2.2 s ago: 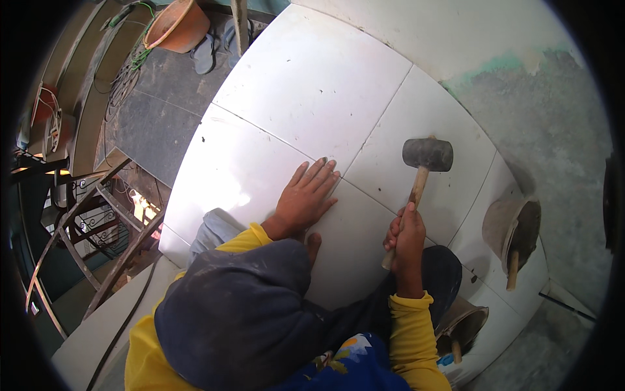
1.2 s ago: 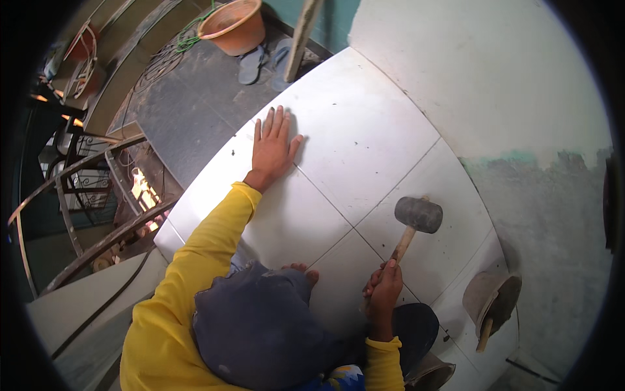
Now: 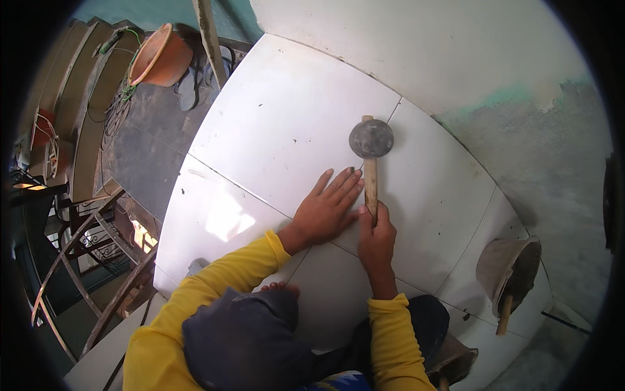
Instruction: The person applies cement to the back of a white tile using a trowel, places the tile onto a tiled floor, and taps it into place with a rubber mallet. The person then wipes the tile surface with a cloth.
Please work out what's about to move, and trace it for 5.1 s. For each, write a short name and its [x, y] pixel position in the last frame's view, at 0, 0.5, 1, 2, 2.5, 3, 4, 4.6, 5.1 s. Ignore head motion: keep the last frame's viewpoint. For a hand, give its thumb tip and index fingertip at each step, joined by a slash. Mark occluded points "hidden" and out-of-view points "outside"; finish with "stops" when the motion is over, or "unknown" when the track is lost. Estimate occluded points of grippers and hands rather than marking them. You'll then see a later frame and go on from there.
rubber mallet with wooden handle: [370, 168] [375, 148] [368, 138] [374, 144] [342, 161] [334, 128] [391, 223] [348, 214] [321, 182]
left hand: [356, 214]/[360, 182] [357, 215]/[362, 180] [356, 211]/[361, 179] [345, 194]/[350, 166] [262, 187]/[238, 160] [263, 184]/[236, 156] [210, 150]/[198, 148] [197, 151]/[202, 150] [205, 146]/[206, 152]
right hand: [364, 209]/[369, 204] [366, 182]/[371, 174] [362, 178]/[367, 174] [366, 183]/[369, 182] [342, 198]/[345, 200] [321, 171]/[327, 171] [376, 248]/[365, 247] [341, 241]/[335, 245] [325, 202]/[319, 220]

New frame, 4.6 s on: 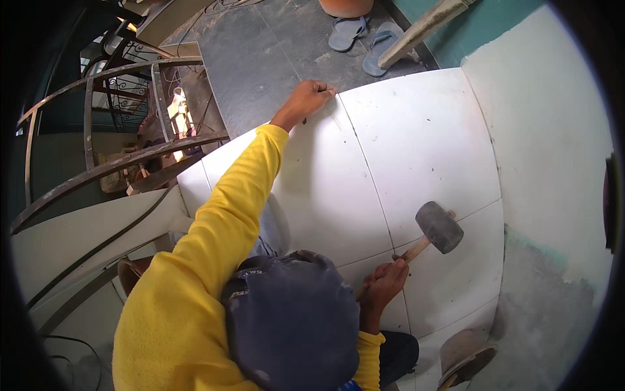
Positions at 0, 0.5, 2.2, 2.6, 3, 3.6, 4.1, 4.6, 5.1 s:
rubber mallet with wooden handle: [422, 244] [429, 212] [434, 247] [435, 228] [434, 241] [439, 254] [442, 263] [436, 260] [408, 229]
left hand: [335, 93]/[335, 94] [346, 94]/[338, 98] [343, 96]/[344, 91] [346, 94]/[346, 92] [343, 90]/[343, 90] [334, 79]/[335, 78] [361, 205]/[376, 186] [340, 132]/[342, 109] [371, 247]/[393, 230]
right hand: [405, 260]/[393, 259] [422, 228]/[404, 235] [415, 261]/[399, 263] [414, 239]/[398, 243] [415, 253]/[399, 257] [422, 266]/[406, 267] [423, 274]/[408, 277] [415, 273]/[403, 276] [392, 253]/[395, 253]

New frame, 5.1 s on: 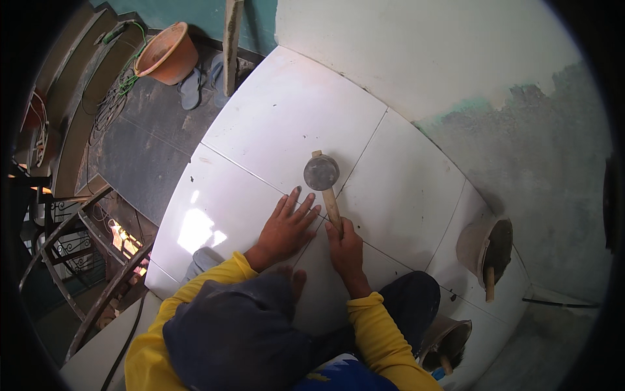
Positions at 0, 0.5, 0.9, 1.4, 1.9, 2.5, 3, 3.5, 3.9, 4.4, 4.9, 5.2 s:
rubber mallet with wooden handle: [328, 196] [379, 192] [382, 195] [396, 198] [343, 204] [347, 194] [358, 195] [386, 190] [380, 189] [353, 191] [343, 188] [390, 183]
left hand: [314, 233]/[319, 207] [319, 244]/[324, 216] [322, 255]/[325, 229] [286, 210]/[282, 184] [307, 228]/[306, 204] [306, 225]/[307, 202] [306, 225]/[307, 202] [312, 232]/[309, 209] [328, 242]/[328, 219] [303, 221]/[306, 201] stops
right hand: [329, 225]/[335, 223] [369, 215]/[365, 218] [371, 216]/[365, 222] [384, 217]/[377, 223] [343, 227]/[350, 219] [354, 212]/[367, 205] [355, 209]/[368, 206] [382, 213]/[385, 218] [378, 211]/[379, 218] [355, 214]/[363, 214] [347, 203]/[362, 199] [384, 205]/[381, 217]

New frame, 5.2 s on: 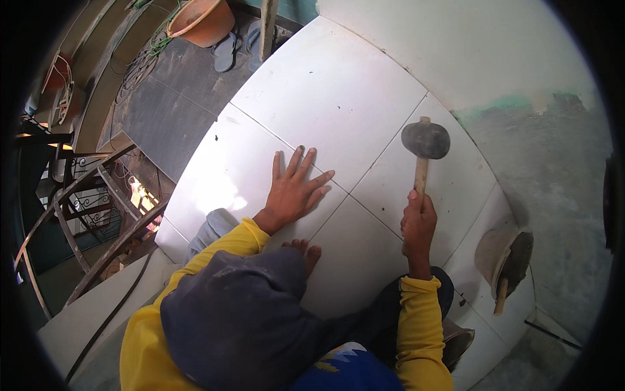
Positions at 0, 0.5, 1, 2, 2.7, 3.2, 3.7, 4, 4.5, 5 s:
rubber mallet with wooden handle: [422, 168] [450, 212] [435, 207] [428, 202] [394, 204] [397, 199] [323, 149] [339, 154] [467, 278] [436, 297]
left hand: [324, 190]/[331, 172] [277, 148]/[275, 128] [348, 213]/[354, 188] [259, 134]/[254, 112] [310, 170]/[308, 143] [240, 99]/[235, 107] [243, 98]/[239, 106] [239, 99]/[234, 106] [232, 105]/[223, 98] [305, 205]/[298, 180]
right hand: [413, 191]/[408, 203] [444, 227]/[430, 236] [426, 224]/[413, 234] [424, 220]/[414, 230] [396, 225]/[394, 236] [397, 223]/[395, 232] [332, 178]/[336, 183] [345, 185]/[349, 189] [453, 297]/[461, 296] [413, 311]/[419, 305]

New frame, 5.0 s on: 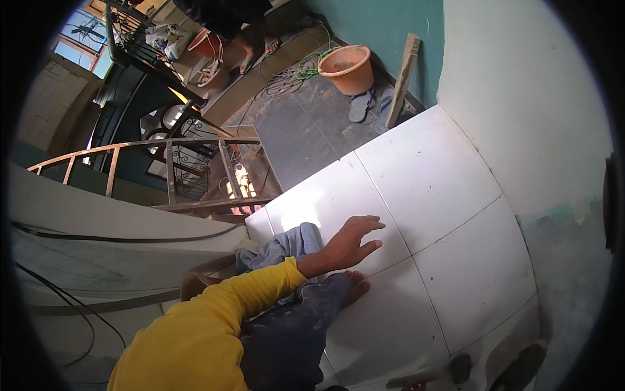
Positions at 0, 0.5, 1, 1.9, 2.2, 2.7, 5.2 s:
blue-grey cloth: [285, 248] [285, 248] [285, 248] [283, 296] [298, 326] [348, 362] [449, 245]
left hand: [377, 245]/[381, 227] [217, 345]/[216, 340] [245, 361]/[246, 349] [269, 303]/[269, 281] [279, 345]/[296, 330] outside/[328, 355] [387, 203]/[399, 198]
right hand: [411, 383]/[419, 381] outside outside [313, 338]/[315, 336] [307, 333]/[294, 325] [378, 368]/[374, 360] [435, 232]/[441, 221]

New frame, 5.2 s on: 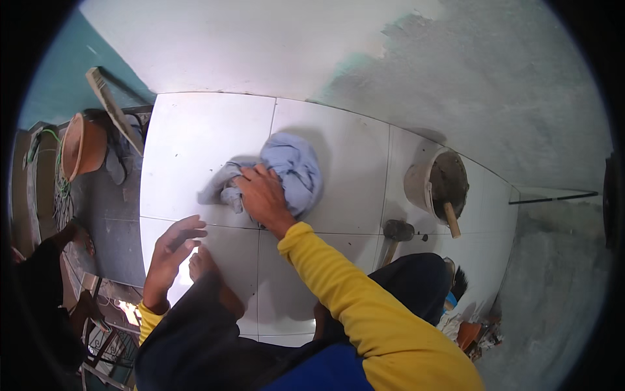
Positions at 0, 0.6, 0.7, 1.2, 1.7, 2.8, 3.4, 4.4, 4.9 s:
blue-grey cloth: [276, 178] [315, 182] stops
cement bucket with trowel: [437, 184] [437, 184] [437, 184] [439, 180] [429, 141] [101, 224] [144, 227] hidden hidden
cement bucket with trowel: [430, 283] [430, 283] [430, 283] [430, 283] [430, 283] [430, 283] [430, 283] [417, 279] [430, 310]
left hand: [192, 242]/[197, 218] [195, 251]/[196, 232] [195, 251]/[196, 232] [192, 256]/[192, 237] [191, 264]/[196, 247] [145, 304]/[148, 285] [144, 241]/[145, 208] [224, 198]/[227, 170] [167, 163]/[184, 150]
right hand: [254, 188]/[250, 175] [425, 211]/[427, 226] [437, 216]/[433, 229] [479, 188]/[475, 189] [524, 120]/[513, 119] [127, 245]/[125, 233] [370, 277]/[375, 271] [407, 304]/[403, 301] [411, 323]/[408, 320]

